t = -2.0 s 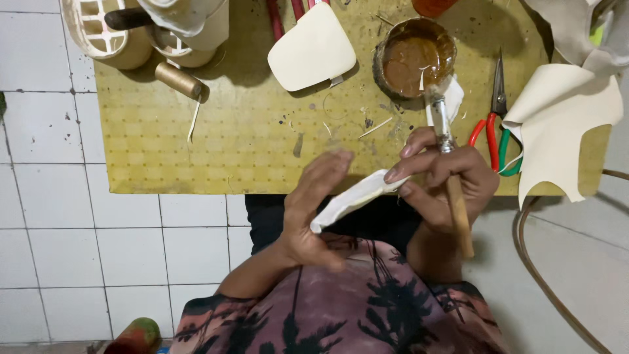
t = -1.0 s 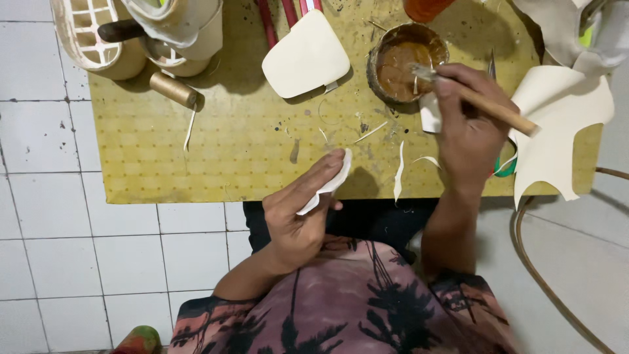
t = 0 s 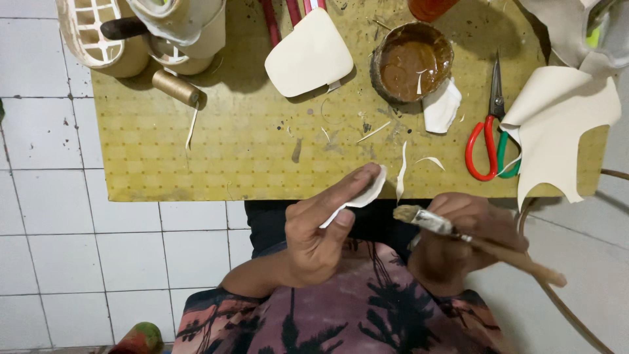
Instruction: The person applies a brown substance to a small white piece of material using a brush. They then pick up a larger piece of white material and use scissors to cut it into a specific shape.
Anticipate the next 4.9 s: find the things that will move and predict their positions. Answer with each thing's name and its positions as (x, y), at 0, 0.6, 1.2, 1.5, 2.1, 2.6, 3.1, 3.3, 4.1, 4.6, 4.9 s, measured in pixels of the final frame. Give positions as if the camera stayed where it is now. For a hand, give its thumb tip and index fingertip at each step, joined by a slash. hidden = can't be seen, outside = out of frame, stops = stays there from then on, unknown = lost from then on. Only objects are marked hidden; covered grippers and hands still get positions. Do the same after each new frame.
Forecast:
wooden-handled glue brush: (480, 244) (467, 239) (462, 245) (462, 248) (471, 252) (458, 257) (458, 262) (458, 274) (470, 249) (453, 250) (465, 254)
small white shoe tongue with printed label: (358, 200) (358, 204) (358, 209) (358, 212) (357, 217) (361, 209) (357, 210) (353, 206) (355, 204) (349, 207) (349, 204)
left hand: (350, 219)/(366, 184) (348, 216)/(375, 194) (344, 225)/(373, 201) (343, 228)/(373, 205) (338, 233)/(371, 213) (362, 231)/(354, 190) (355, 229)/(346, 196) (349, 229)/(340, 198) (341, 228)/(325, 188) (355, 222)/(342, 176) (352, 218)/(342, 175)
right hand: (462, 253)/(466, 230) (441, 241)/(445, 219) (433, 245)/(435, 223) (429, 251)/(435, 229) (441, 261)/(445, 232) (430, 267)/(426, 237) (431, 265)/(436, 238) (432, 268)/(454, 273) (442, 258)/(448, 228) (423, 252)/(422, 228) (430, 258)/(429, 231)

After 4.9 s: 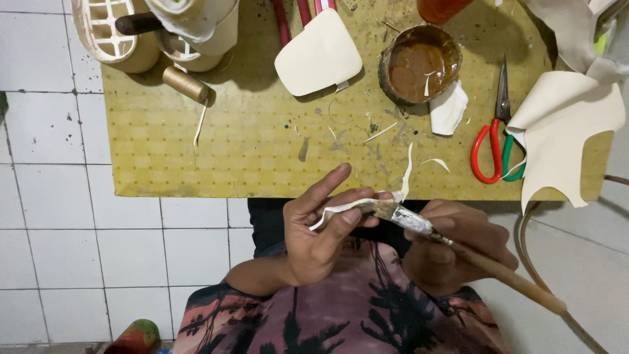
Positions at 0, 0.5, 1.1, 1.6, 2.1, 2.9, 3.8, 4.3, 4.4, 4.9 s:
wooden-handled glue brush: (470, 256) (462, 257) (497, 261) (492, 105) (506, 114) (439, 262) (446, 259) (438, 252) (450, 244) (452, 249)
small white shoe tongue with printed label: (354, 205) (354, 204) (351, 203) (350, 193) (340, 188) (358, 190) (358, 193) (354, 197) (356, 198) (354, 191)
left hand: (357, 218)/(347, 175) (356, 218)/(346, 169) (353, 216)/(342, 167) (342, 209)/(358, 185) (334, 215)/(342, 178) (347, 222)/(365, 176) (343, 221)/(367, 179) (338, 222)/(369, 185) (336, 225)/(368, 189) (337, 212)/(356, 187)
right hand: (436, 259)/(434, 232) (429, 248)/(431, 226) (454, 252)/(450, 231) (450, 87)/(457, 85) (461, 103)/(458, 111) (417, 253)/(423, 234) (422, 247)/(417, 240) (413, 247)/(414, 227) (419, 227)/(432, 223) (422, 249)/(429, 223)

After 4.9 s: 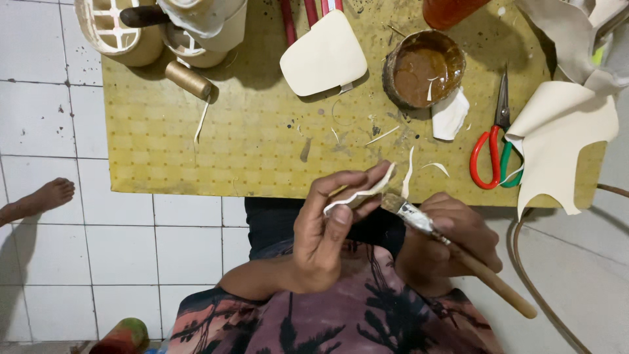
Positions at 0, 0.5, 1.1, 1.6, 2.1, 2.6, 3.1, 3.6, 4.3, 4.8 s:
wooden-handled glue brush: (459, 254) (437, 262) (451, 251) (447, 257) (452, 255) (430, 268) (460, 249) (489, 237) (502, 132) (469, 262)
small white shoe tongue with printed label: (363, 194) (365, 192) (365, 196) (366, 195) (364, 195) (366, 196) (366, 199) (366, 191) (359, 179) (371, 186)
left hand: (345, 214)/(365, 189) (352, 218)/(370, 184) (347, 222)/(375, 189) (348, 220)/(375, 186) (346, 221)/(372, 185) (348, 223)/(373, 188) (345, 227)/(374, 190) (342, 217)/(363, 179) (339, 210)/(356, 183) (350, 222)/(366, 188)
right hand: (430, 253)/(435, 227) (412, 258)/(418, 233) (427, 240)/(440, 227) (421, 252)/(431, 233) (427, 246)/(439, 227) (401, 235)/(403, 243) (432, 238)/(442, 228) (471, 235)/(466, 214) (474, 106)/(480, 103) (445, 267)/(440, 237)

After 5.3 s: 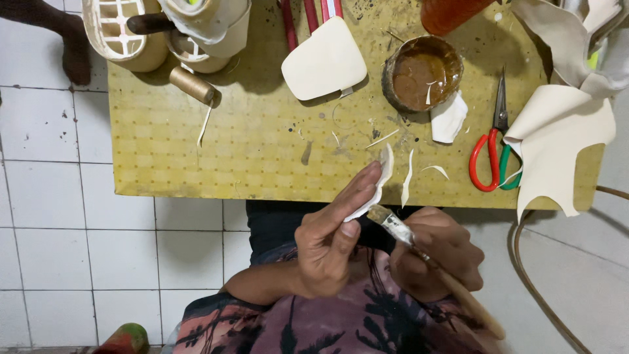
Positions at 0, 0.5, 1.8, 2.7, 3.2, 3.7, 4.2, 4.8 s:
wooden-handled glue brush: (436, 268) (454, 262) (468, 253) (435, 268) (446, 265) (433, 274) (430, 272) (457, 262)
left hand: (355, 229)/(372, 195) (352, 234)/(373, 197) (346, 239)/(364, 204) (353, 228)/(370, 191) stops
right hand: (411, 265)/(417, 239) (430, 263)/(435, 234) (448, 254)/(448, 234) (414, 272)/(412, 241) (428, 259)/(435, 240) (401, 261)/(409, 260) (397, 262)/(410, 240) (435, 256)/(436, 235)

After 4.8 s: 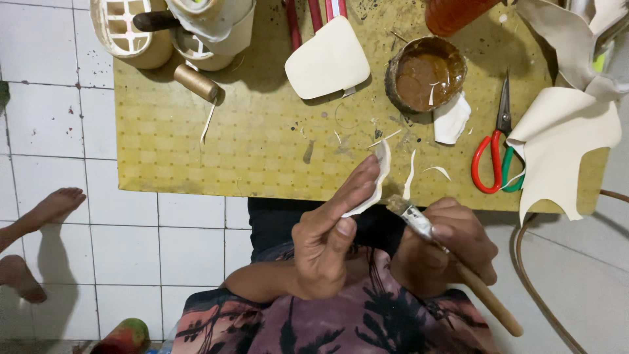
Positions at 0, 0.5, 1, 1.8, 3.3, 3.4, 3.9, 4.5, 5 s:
wooden-handled glue brush: (455, 263) (518, 219) (464, 104) (499, 238) (444, 258) (456, 252) (469, 256) (440, 264) (427, 260)
small white shoe tongue with printed label: (375, 185) (372, 198) (350, 172) (371, 161) (368, 158) (368, 160) (362, 161) (349, 161) (346, 159)
left hand: (351, 228)/(371, 192) (338, 216)/(356, 180) (329, 197)/(344, 172) (355, 204)/(368, 168) (355, 202)/(376, 178) (353, 203)/(376, 180) (347, 205)/(369, 185) (357, 203)/(358, 188) (355, 203)/(357, 193)
right hand: (433, 257)/(434, 235) (500, 192)/(511, 199) (430, 99)/(433, 92) (469, 230)/(476, 219) (413, 245)/(423, 228) (427, 237)/(437, 224) (441, 248)/(444, 225) (416, 265)/(421, 239) (403, 249)/(416, 234)

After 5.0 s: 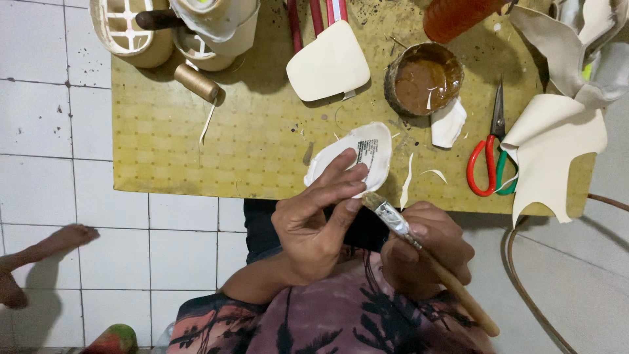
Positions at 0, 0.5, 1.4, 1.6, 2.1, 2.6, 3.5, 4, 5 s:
wooden-handled glue brush: (430, 261) (448, 265) (454, 264) (451, 260) (469, 114) (526, 143) (453, 285) (466, 264) (493, 112)
small white shoe tongue with printed label: (352, 160) (352, 160) (352, 163) (357, 164) (344, 157) (339, 163) (379, 193) (381, 198) (363, 196)
left hand: (359, 204)/(362, 194) (357, 204)/(359, 194) (356, 206)/(358, 198) (356, 208)/(359, 198) (321, 184)/(336, 164) (325, 187)/(328, 174) (370, 219)/(373, 207) (369, 219)/(375, 210) (358, 216)/(364, 212)
right hand: (407, 250)/(419, 235) (421, 251)/(426, 235) (425, 247)/(436, 233) (419, 242)/(427, 230) (433, 104)/(439, 97) (497, 123)/(488, 127) (420, 272)/(432, 254) (443, 234)/(446, 241) (451, 95)/(456, 97)

